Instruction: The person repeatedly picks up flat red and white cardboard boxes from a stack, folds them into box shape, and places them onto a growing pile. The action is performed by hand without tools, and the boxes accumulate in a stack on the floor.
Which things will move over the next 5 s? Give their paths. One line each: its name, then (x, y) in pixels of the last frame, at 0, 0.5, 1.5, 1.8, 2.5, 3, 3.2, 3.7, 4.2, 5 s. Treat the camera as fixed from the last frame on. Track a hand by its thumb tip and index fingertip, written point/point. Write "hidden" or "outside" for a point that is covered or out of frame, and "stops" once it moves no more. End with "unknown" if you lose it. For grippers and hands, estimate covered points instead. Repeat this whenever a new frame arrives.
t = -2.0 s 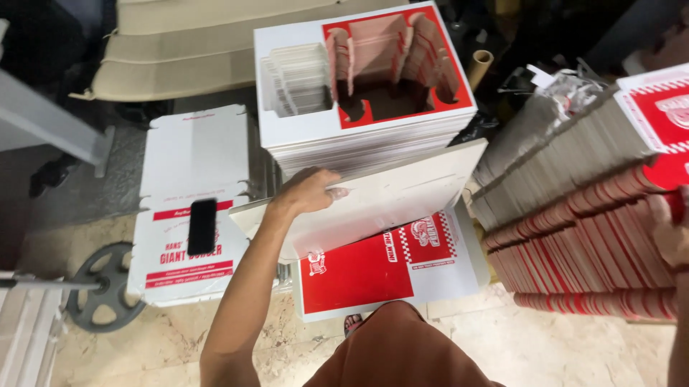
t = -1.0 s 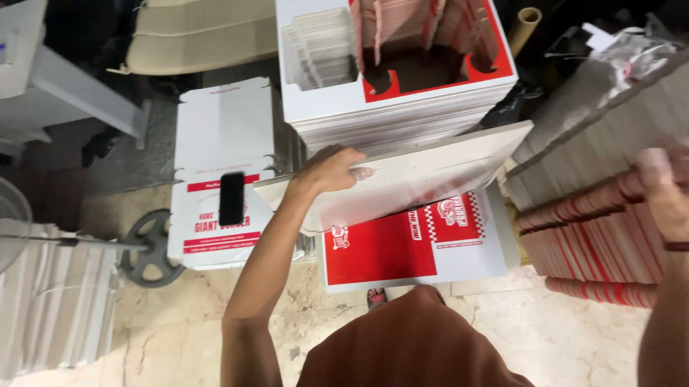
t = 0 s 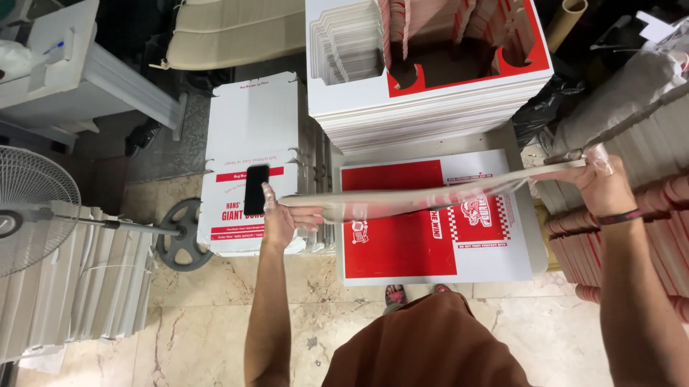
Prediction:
bunch of red and white die-cut cardboard sheets: (428, 198) (422, 229) (425, 241) (421, 241) (422, 243) (421, 240) (425, 242) (424, 236) (425, 235) (430, 233)
left hand: (261, 190)/(268, 190) (345, 274)/(333, 251) (442, 266)/(439, 233) (473, 256)/(480, 227) (474, 254)/(490, 220) (479, 236)/(490, 223) (459, 257)/(480, 222) (461, 246)/(477, 221) (438, 285)/(460, 249) (420, 274)/(437, 251)
right hand: (586, 153)/(603, 170) (517, 290)/(521, 285) (501, 280)/(502, 286) (506, 282)/(506, 287) (504, 236)/(508, 250) (477, 184)/(484, 193) (472, 183)/(481, 191) (521, 202)/(536, 211) (459, 289)/(459, 280) (454, 275)/(457, 280)

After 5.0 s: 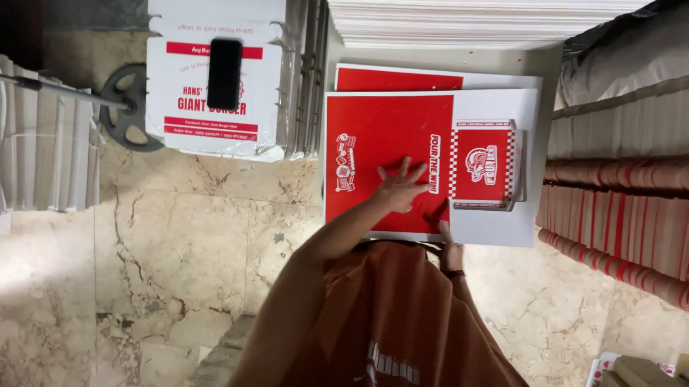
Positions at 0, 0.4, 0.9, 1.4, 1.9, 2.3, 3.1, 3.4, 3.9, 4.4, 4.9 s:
bunch of red and white die-cut cardboard sheets: (428, 167) (428, 151) (430, 141) (425, 148) (440, 157) (442, 163) (446, 162) (449, 160) (447, 165) (442, 209) (420, 197)
left hand: (407, 208)/(430, 186) (399, 210)/(412, 181) (408, 195)/(429, 176) (352, 120)/(349, 88) (346, 118)/(341, 100) (359, 171)/(356, 129) (372, 215)/(403, 189) (360, 193)/(398, 169) (389, 155)/(397, 124) (371, 238)/(365, 212) (396, 252)/(403, 253)
right hand: (443, 217)/(442, 220) (427, 204)/(437, 200) (428, 188)/(429, 194) (431, 213)/(412, 229) (383, 214)/(376, 223) (381, 217)/(373, 239) (391, 236)/(387, 242) (365, 255)/(368, 249) (389, 248)/(384, 253) (469, 277)/(473, 279) (498, 196)/(517, 184)

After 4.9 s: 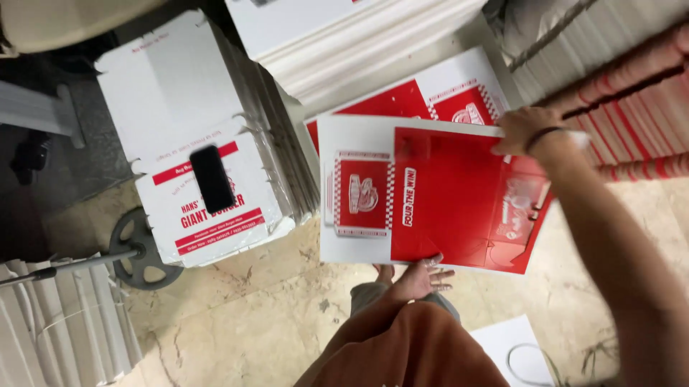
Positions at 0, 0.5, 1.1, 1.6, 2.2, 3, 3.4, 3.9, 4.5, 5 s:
bunch of red and white die-cut cardboard sheets: (428, 193) (414, 183) (414, 181) (423, 177) (411, 160) (409, 158) (409, 155) (403, 157) (403, 157) (408, 160)
left hand: (436, 256)/(443, 254) (449, 249)/(454, 234) (435, 194)/(429, 168) (340, 243)/(328, 239) (376, 232)/(348, 215) (493, 178)/(496, 142) (499, 173)/(498, 140) (477, 195)/(482, 155) (479, 185)/(489, 155) (447, 185)/(461, 165)
right hand: (497, 154)/(508, 135) (527, 216)/(514, 222) (510, 212)/(504, 218) (508, 199)/(516, 207) (537, 172)/(519, 180) (520, 169)/(519, 198) (516, 168)/(525, 200) (496, 180)/(502, 204) (493, 180)/(505, 198) (522, 186)/(509, 199)

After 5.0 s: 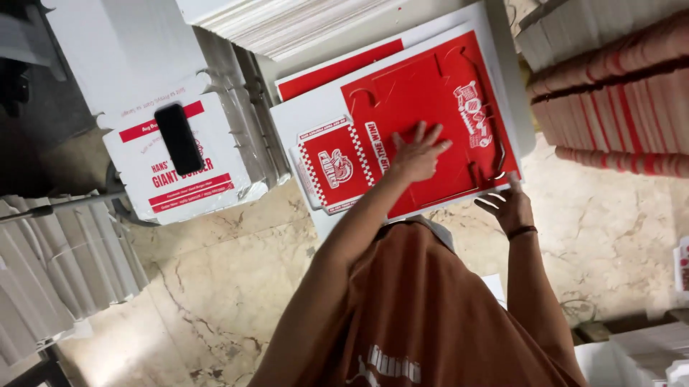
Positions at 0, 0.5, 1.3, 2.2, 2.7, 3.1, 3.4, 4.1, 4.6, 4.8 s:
bunch of red and white die-cut cardboard sheets: (394, 133) (409, 128) (411, 137) (412, 150) (408, 167) (423, 163) (403, 57) (352, 34) (410, 125) (415, 113)
left hand: (430, 166)/(448, 145) (408, 204)/(416, 153) (407, 202)/(418, 154) (399, 242)/(385, 186) (377, 222)/(371, 206) (349, 221)/(348, 205) (274, 147)/(265, 110) (3, 180)/outside (266, 193)/(256, 148) (280, 192)/(264, 133)
right hand: (508, 172)/(494, 182) (405, 185)/(421, 203) (418, 193)/(415, 218) (413, 188)/(411, 210) (470, 212)/(485, 153) (517, 125)/(506, 122) (535, 4)/outside unknown

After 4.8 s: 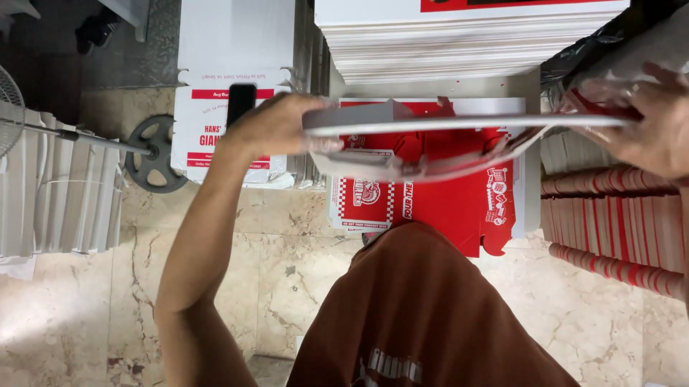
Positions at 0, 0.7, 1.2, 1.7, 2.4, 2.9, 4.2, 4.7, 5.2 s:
bunch of red and white die-cut cardboard sheets: (458, 134) (415, 179) (412, 179) (411, 179) (417, 179) stops
left hand: (336, 152)/(337, 108) (349, 260)/(359, 215) (332, 198)/(318, 187) (330, 201)/(324, 192) (330, 155)/(337, 113) (338, 148)/(355, 113) (325, 194)/(326, 197) (327, 199)/(324, 200) (327, 198)/(322, 201)
right hand: (569, 116)/(587, 81) (483, 267)/(490, 247) (503, 191)/(516, 182) (497, 185)/(514, 183) (496, 131)/(495, 105) (490, 134)/(489, 120) (496, 183)/(513, 186) (502, 181)/(512, 182) (495, 186)/(518, 183)

